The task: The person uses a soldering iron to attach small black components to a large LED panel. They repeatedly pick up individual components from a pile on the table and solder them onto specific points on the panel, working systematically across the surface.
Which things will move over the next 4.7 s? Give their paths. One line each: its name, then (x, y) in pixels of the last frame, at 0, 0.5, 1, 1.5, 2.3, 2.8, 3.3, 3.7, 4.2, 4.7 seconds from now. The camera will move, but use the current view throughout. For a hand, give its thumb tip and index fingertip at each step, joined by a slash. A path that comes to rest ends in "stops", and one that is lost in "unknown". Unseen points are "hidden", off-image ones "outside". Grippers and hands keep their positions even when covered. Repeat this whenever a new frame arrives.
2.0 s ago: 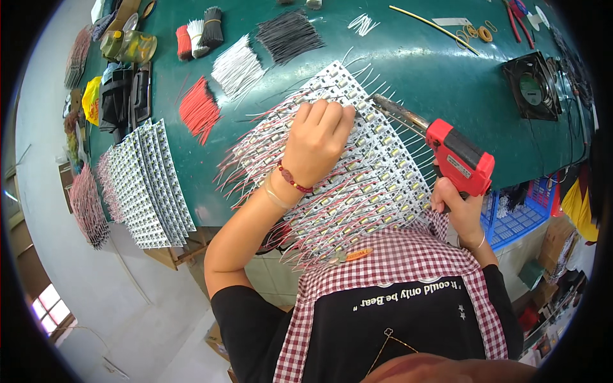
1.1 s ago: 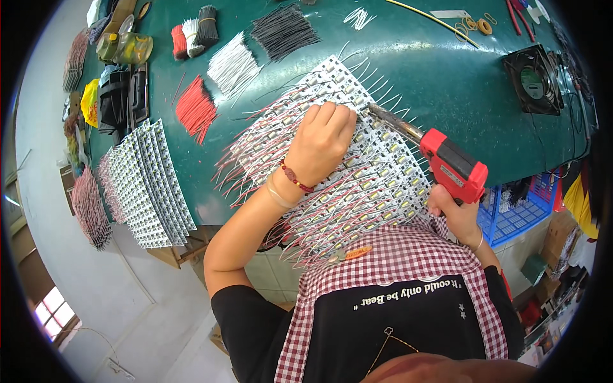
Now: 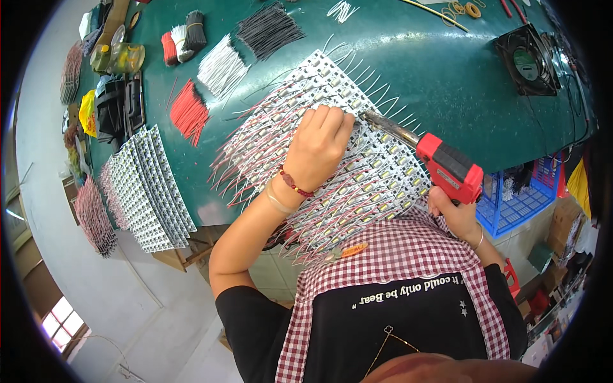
red soldering gun: (445, 168) (447, 169) (448, 168) (456, 169) (452, 181) (445, 183) (448, 183) (450, 186) (456, 186) (454, 195)
left hand: (341, 131)/(351, 117) (342, 132)/(351, 117) (344, 133)/(351, 116) (317, 130)/(325, 119) (346, 142)/(361, 127) (350, 143)/(360, 128) (352, 143)/(359, 127) (352, 144)/(358, 128) (357, 149)/(369, 135) (353, 153)/(366, 136)
right hand: (433, 186)/(432, 199) (433, 188)/(431, 200) (433, 189)/(431, 192) (438, 191)/(434, 171) (435, 204)/(433, 198) (428, 206)/(426, 195) (429, 205)/(429, 203) (431, 204)/(431, 206) (433, 209)/(432, 202) (431, 216)/(429, 211)

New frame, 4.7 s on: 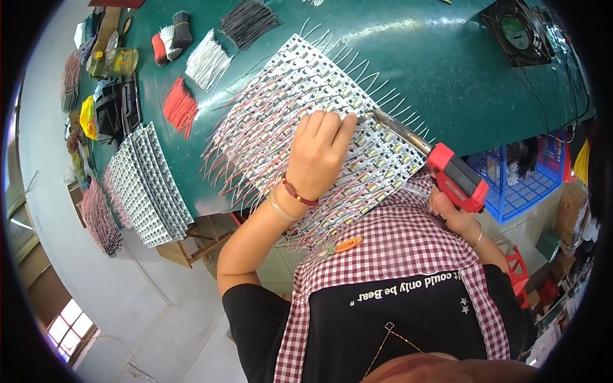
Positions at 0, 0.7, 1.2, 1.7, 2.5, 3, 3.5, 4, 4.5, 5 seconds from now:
red soldering gun: (454, 177) (446, 179) (453, 178) (453, 188) (449, 188) (455, 186) (453, 189) (459, 189) (452, 197) (454, 197)
left hand: (341, 135)/(353, 117) (342, 135)/(354, 118) (342, 134)/(352, 119) (353, 146)/(364, 127) (354, 146)/(362, 128) (352, 145)/(361, 129) (352, 146)/(362, 129) (350, 145)/(360, 129) (359, 151)/(370, 135) (358, 152)/(370, 135)
right hand: (431, 200)/(428, 195) (426, 200)/(427, 190) (432, 197)/(433, 198) (431, 208)/(430, 198) (430, 208)/(430, 197) (432, 208)/(432, 199) (431, 208)/(431, 198) (434, 208)/(434, 198) (431, 215)/(432, 206) (432, 216)/(433, 207)

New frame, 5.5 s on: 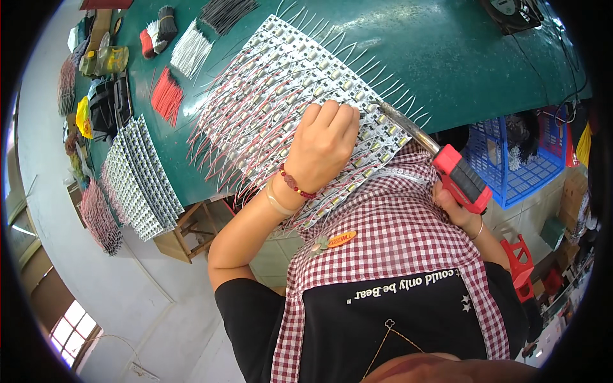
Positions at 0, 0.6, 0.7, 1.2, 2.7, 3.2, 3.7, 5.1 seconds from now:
red soldering gun: (460, 177) (460, 181) (458, 184) (452, 188) (463, 188) (459, 192) stops
left hand: (345, 129)/(356, 111) (354, 133)/(366, 115) (354, 137)/(367, 119) (356, 138)/(368, 119) (361, 148)/(372, 130) (358, 139)/(369, 128) (361, 140)/(370, 128) (359, 145)/(372, 131)
right hand: (434, 197)/(434, 188) (434, 200)/(435, 193) (434, 202)/(434, 195) (432, 204)/(434, 197) (437, 207)/(437, 200) stops

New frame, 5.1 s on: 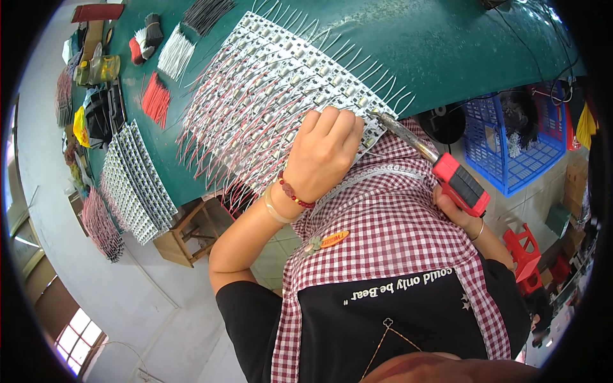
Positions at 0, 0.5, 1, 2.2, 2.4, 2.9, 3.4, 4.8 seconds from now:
red soldering gun: (459, 184) (465, 181) (464, 190) (456, 191) (463, 193) (476, 165) (493, 93) (484, 82)
left hand: (348, 136)/(360, 120) (302, 149)/(307, 127) (350, 139)/(364, 127) (351, 134)/(365, 125) (353, 136)/(361, 127) (326, 138)/(336, 129) (213, 31)/(211, 35) (201, 58)/(191, 56)
right hand: (436, 202)/(437, 195) (437, 199)/(440, 195) (439, 207)/(440, 204) (437, 208)/(438, 200) (438, 210)/(438, 202) (454, 184)/(445, 176) (481, 117)/(457, 95) (467, 104)/(451, 86)

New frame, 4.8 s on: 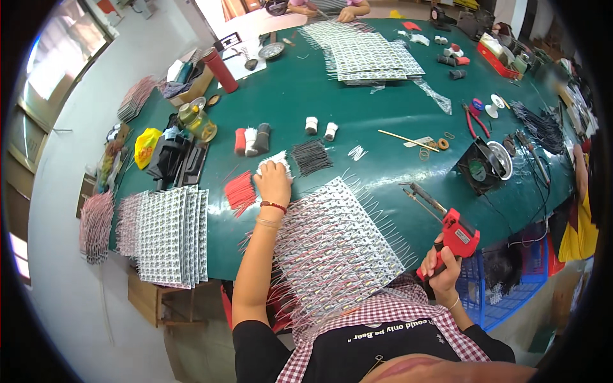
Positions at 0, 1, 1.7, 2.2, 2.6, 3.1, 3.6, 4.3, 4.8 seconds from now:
red soldering gun: (458, 234) (465, 230) (467, 222) (463, 221) (463, 218) (461, 210) (447, 189) (401, 187) (410, 190)
small bunch of white wires: hidden (278, 166) (293, 179) (304, 177) (274, 171) (292, 170) (325, 178) (379, 219) (384, 225)
left hand: (288, 177)/(284, 171) (282, 174)/(286, 168) (289, 174)/(294, 178) (305, 183)/(302, 178) (282, 182)/(279, 179) (294, 169)/(300, 173) (321, 175)/(327, 182) (377, 222)/(377, 228) (380, 230)/(381, 234)
right hand: (446, 247)/(439, 239) (455, 240)/(446, 233) (456, 234)/(446, 225) (453, 234)/(440, 225) (453, 233)/(441, 223) (452, 224)/(439, 216) (437, 204)/(423, 193) (393, 206)/(386, 201) (399, 214)/(394, 202)

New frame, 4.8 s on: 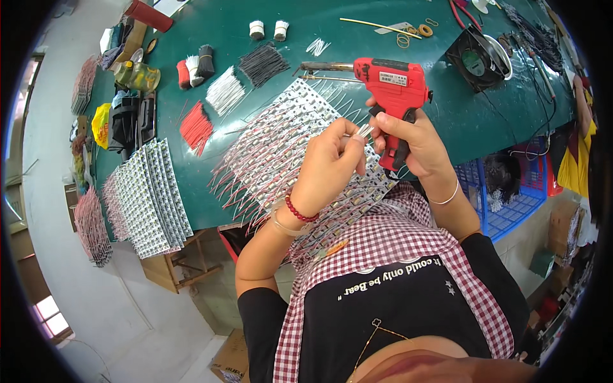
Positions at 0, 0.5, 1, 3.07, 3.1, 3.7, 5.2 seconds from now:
red soldering gun: (391, 85) (408, 94) (404, 104) (365, 103) (364, 104) (366, 109) (370, 111)
small bunch of white wires: (363, 132) (370, 141) (370, 140) (290, 104) stops
left hand: (359, 139)/(361, 144) (365, 148)/(362, 151) (366, 145)/(365, 149) (281, 123)/(289, 111) stops
right hand: (380, 118)/(371, 102) (383, 139)/(381, 116) (380, 141)/(383, 132) (358, 124)/(356, 123) (357, 126)/(357, 127) (355, 132)/(361, 137) (360, 136)/(365, 138)

